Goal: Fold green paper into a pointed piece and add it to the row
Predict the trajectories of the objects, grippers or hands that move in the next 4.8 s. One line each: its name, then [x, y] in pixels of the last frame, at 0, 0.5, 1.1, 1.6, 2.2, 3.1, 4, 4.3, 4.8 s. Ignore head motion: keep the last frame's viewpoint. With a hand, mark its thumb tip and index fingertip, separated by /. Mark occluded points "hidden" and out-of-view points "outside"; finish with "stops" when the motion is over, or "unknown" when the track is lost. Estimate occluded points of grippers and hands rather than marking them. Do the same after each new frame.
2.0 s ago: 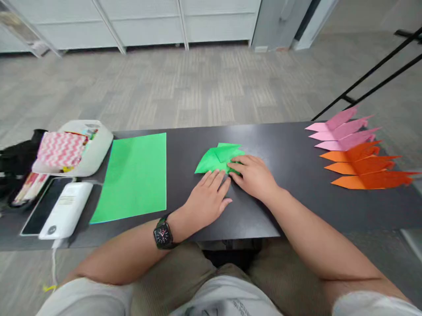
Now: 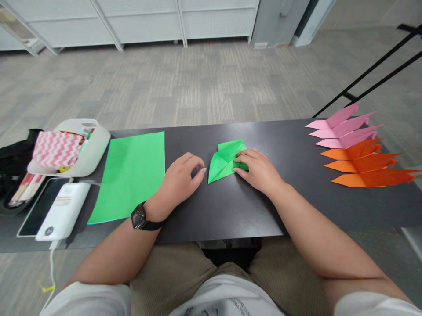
left hand: [203, 169]/[204, 168] [224, 182]/[224, 166] [214, 179]/[225, 177] [212, 184]/[228, 183] [213, 182]/[230, 181] [208, 192]/[220, 196] [225, 181]/[228, 181] [225, 180]/[230, 178] [223, 180]/[229, 177]
right hand: [235, 169]/[233, 164] [235, 169]/[233, 165] [236, 166]/[231, 161] [238, 162]/[230, 159] [236, 160]/[231, 157] [235, 161]/[231, 156] [238, 159]/[230, 156] [237, 159]/[231, 153] [237, 159]/[233, 160]

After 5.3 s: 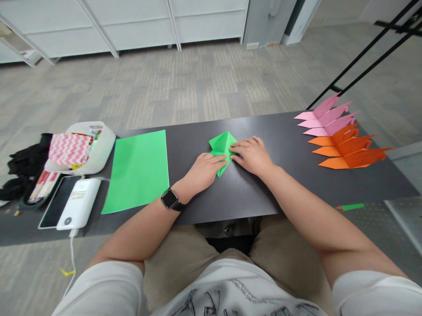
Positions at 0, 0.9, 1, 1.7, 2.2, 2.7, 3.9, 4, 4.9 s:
left hand: [215, 168]/[229, 164] [218, 168]/[228, 165] [218, 168]/[228, 166] [219, 169]/[228, 165] [220, 168]/[229, 164] [223, 170]/[229, 163] [222, 175]/[227, 170] [222, 174]/[228, 170] [224, 171]/[229, 167]
right hand: [232, 156]/[228, 153] [228, 166]/[229, 150] [226, 168]/[229, 150] [224, 171]/[228, 149] [221, 176]/[225, 156] [233, 163]/[228, 156] [234, 153]/[229, 147] [233, 150]/[229, 144] [229, 153]/[224, 148]

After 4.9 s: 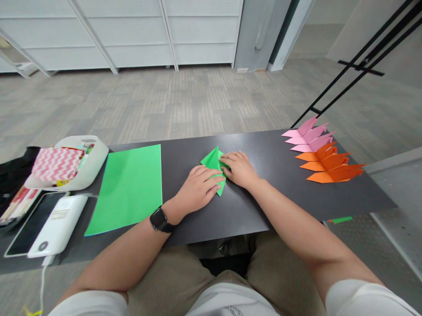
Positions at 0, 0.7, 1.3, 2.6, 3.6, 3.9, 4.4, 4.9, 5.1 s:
left hand: [218, 186]/[223, 182] [208, 174]/[212, 165] [209, 174]/[211, 166] [209, 174]/[208, 169] [211, 185]/[212, 167] [213, 185]/[213, 167] [211, 192]/[213, 180] stops
right hand: [223, 168]/[218, 162] [219, 170]/[217, 172] [220, 181]/[215, 175] [221, 187]/[215, 182] [216, 179]/[210, 176] [216, 174]/[212, 172] [223, 170]/[212, 167] stops

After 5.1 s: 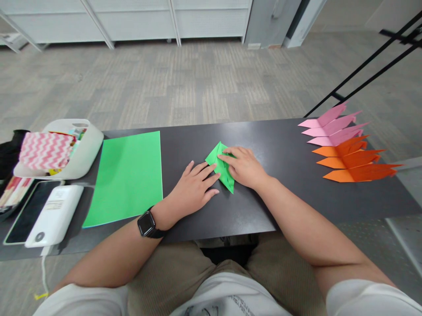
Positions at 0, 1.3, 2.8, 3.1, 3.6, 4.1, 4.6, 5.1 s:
folded green origami paper: [222, 164] [217, 169] [218, 172] [218, 172] [218, 173] [219, 171] [223, 165] [222, 166]
left hand: [217, 189]/[220, 175] [212, 172]/[214, 161] [214, 180]/[214, 159] [213, 175]/[213, 157] [215, 177]/[213, 156] [217, 177]/[215, 158] [219, 193]/[224, 182] [219, 195]/[225, 180]
right hand: [231, 165]/[217, 158] [220, 177]/[215, 174] [222, 193]/[215, 175] [223, 192]/[214, 176] [224, 193]/[215, 176] [225, 190]/[215, 173] [231, 172]/[220, 172] [234, 166]/[220, 164]

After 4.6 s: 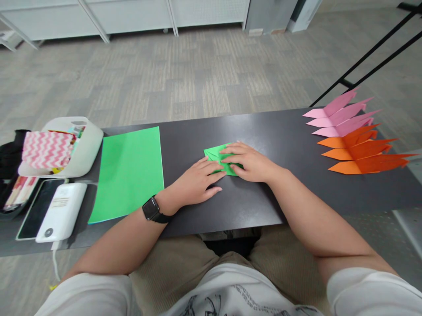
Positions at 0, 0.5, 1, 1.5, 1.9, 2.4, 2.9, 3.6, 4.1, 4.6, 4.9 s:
left hand: [220, 188]/[226, 176] [221, 190]/[227, 174] [220, 187]/[226, 175] [218, 186]/[225, 176] [214, 178]/[216, 166] [216, 178]/[217, 168] [214, 175]/[212, 161] [225, 194]/[228, 177] [228, 198]/[232, 175] [224, 188]/[230, 176] [223, 193]/[230, 177]
right hand: [233, 166]/[221, 166] [236, 160]/[221, 159] [231, 165]/[222, 160] [231, 166]/[221, 161] [230, 166]/[221, 161] [230, 166]/[222, 166] [229, 167]/[222, 166] [233, 160]/[222, 164] [243, 159]/[225, 164] [238, 161]/[226, 164] [242, 160]/[226, 166]

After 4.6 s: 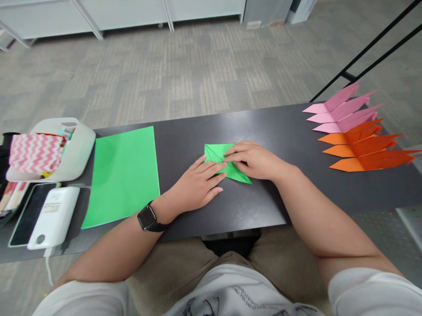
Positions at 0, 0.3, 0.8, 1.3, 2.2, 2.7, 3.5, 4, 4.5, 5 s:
left hand: [222, 189]/[227, 177] [221, 194]/[228, 177] [220, 191]/[230, 174] [223, 193]/[231, 177] [247, 211]/[240, 181] [228, 190]/[226, 170] [239, 205]/[236, 184] [237, 209]/[236, 188] [228, 199]/[231, 183] [231, 208]/[235, 192]
right hand: [236, 160]/[223, 164] [240, 159]/[224, 165] [233, 163]/[225, 163] [233, 165]/[225, 163] [233, 166]/[224, 163] [233, 166]/[229, 161] [234, 166]/[228, 159] [234, 166]/[227, 159] [233, 167]/[228, 159] [231, 171]/[228, 159]

